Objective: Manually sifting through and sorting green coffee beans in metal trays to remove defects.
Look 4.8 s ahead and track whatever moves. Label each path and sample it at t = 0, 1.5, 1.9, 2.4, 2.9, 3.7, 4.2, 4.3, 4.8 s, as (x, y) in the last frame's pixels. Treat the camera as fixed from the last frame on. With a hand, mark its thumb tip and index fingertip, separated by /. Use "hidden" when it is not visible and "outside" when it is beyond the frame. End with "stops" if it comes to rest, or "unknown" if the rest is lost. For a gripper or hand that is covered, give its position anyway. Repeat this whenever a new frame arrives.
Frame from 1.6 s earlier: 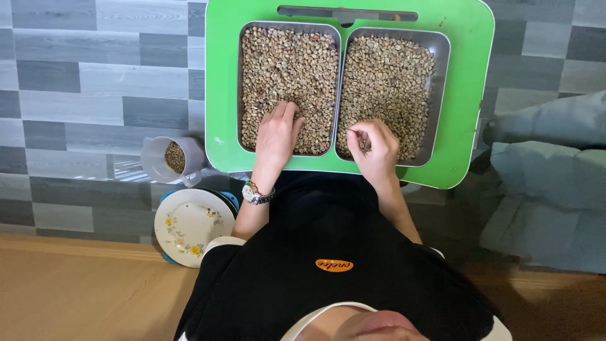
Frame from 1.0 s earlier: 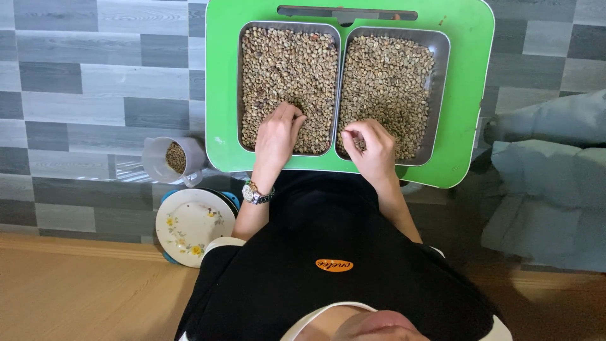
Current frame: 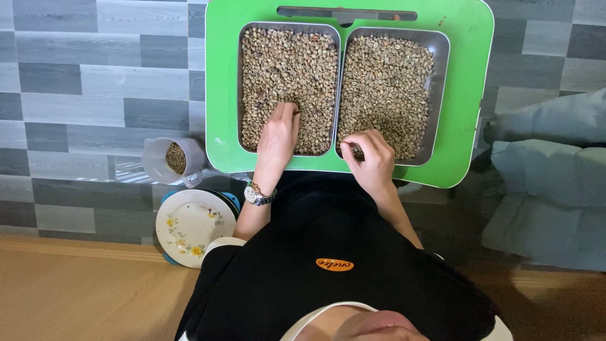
left hand: (298, 116)/(297, 114) (295, 116)/(302, 109) (303, 114)/(303, 107) (346, 129)/(351, 117) (333, 108)/(328, 101) (363, 135)/(362, 136) (311, 131)/(301, 112) (310, 127)/(302, 115) (304, 108)/(304, 108)
right hand: (344, 140)/(347, 143) (345, 140)/(345, 144) (345, 140)/(346, 144) (349, 138)/(354, 134) (347, 138)/(352, 133) (355, 140)/(363, 133) (349, 140)/(355, 134) stops

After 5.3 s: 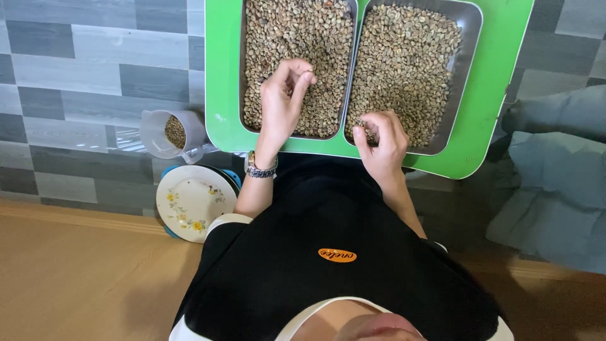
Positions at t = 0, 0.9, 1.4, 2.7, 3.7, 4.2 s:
left hand: (310, 74)/(313, 69) (378, 127)/(374, 125) (334, 93)/(324, 80) (356, 116)/(353, 118) (342, 100)/(337, 95) (320, 94)/(316, 92)
right hand: (357, 124)/(364, 116) (368, 124)/(381, 115) (361, 123)/(374, 113) (358, 117)/(358, 113) stops

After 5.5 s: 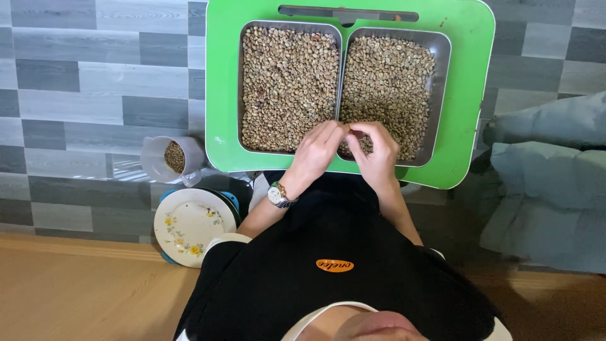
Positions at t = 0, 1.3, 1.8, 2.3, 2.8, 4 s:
pale green coffee bean: (347, 128) (358, 130) (359, 131) (359, 129) hidden hidden
left hand: (348, 130)/(342, 138) (354, 130)/(356, 135) (357, 131)/(355, 133) (353, 130)/(360, 127) (323, 115)/(318, 103) (298, 116)/(297, 117)
right hand: (349, 133)/(351, 126) (361, 129)/(359, 134) (362, 130)/(362, 135) (363, 126)/(359, 130) (364, 125)/(363, 131) (353, 131)/(353, 133)

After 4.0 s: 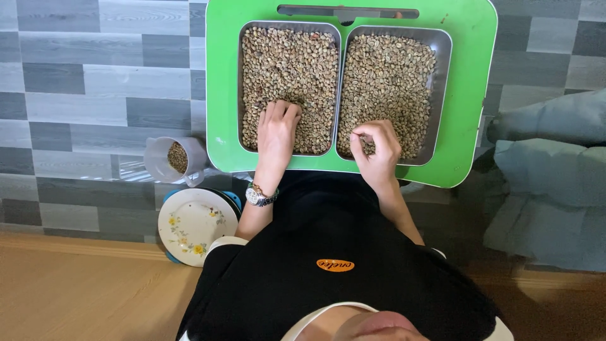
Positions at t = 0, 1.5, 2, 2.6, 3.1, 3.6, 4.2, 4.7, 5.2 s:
pale green coffee bean: hidden (285, 142) (328, 125) (336, 127) (334, 130) (337, 129) stops
left hand: (299, 116)/(298, 117) (287, 140)/(287, 140) (328, 127)/(327, 125) (336, 128)/(335, 127) (333, 128)/(332, 127) (338, 132)/(335, 131) stops
right hand: (354, 130)/(355, 133) (348, 130)/(350, 131) (337, 127)/(341, 122) (338, 128)/(338, 126) (334, 131)/(337, 132) (335, 133)/(337, 127) (342, 129)/(341, 129) stops

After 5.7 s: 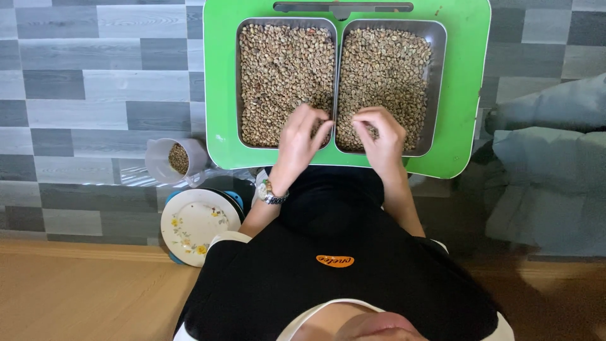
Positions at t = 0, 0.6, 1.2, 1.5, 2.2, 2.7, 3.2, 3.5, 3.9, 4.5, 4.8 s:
brownish coffee bean: hidden hidden hidden hidden hidden hidden (295, 114) (312, 119) (334, 124) (347, 123) (349, 124)
left hand: (333, 121)/(326, 117) (298, 137)/(276, 103) (296, 119)/(285, 107) (291, 116)/(288, 103) (293, 119)/(288, 106) (291, 117)/(290, 109) (297, 116)/(293, 110) (313, 118)/(311, 119) (331, 123)/(336, 125) (345, 125)/(347, 127) (345, 125)/(349, 125)
right hand: (357, 117)/(355, 116) (359, 122)/(365, 114) (360, 124)/(363, 117) (360, 123)/(363, 116) (360, 123)/(364, 116) (360, 124)/(363, 117) (360, 124)/(364, 117) (351, 124)/(354, 120) (337, 127)/(339, 123) (346, 125)/(352, 119) (348, 125)/(353, 120)

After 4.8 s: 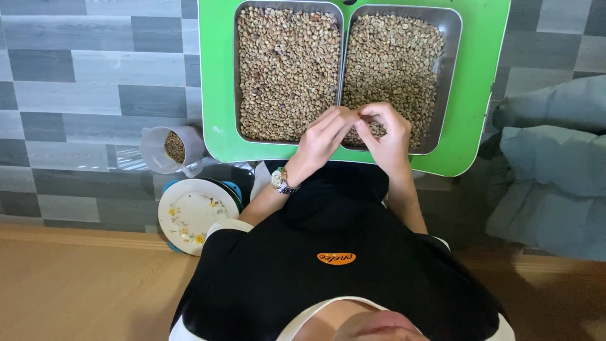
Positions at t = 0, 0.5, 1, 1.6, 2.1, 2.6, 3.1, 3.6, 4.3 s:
left hand: (355, 117)/(360, 118) (355, 118)/(358, 119) (354, 119)/(358, 121) (353, 121)/(360, 124) (360, 124)/(360, 127) (360, 122)/(358, 128) (300, 103)/(293, 96) (301, 109)/(297, 96) (300, 105)/(298, 93)
right hand: (358, 117)/(364, 111) (364, 113)/(366, 112) (373, 107)/(372, 107) (371, 109)/(372, 109) (367, 111)/(368, 111) (365, 114)/(361, 113) (311, 117)/(316, 99) (302, 117)/(301, 101) (300, 107)/(300, 106)

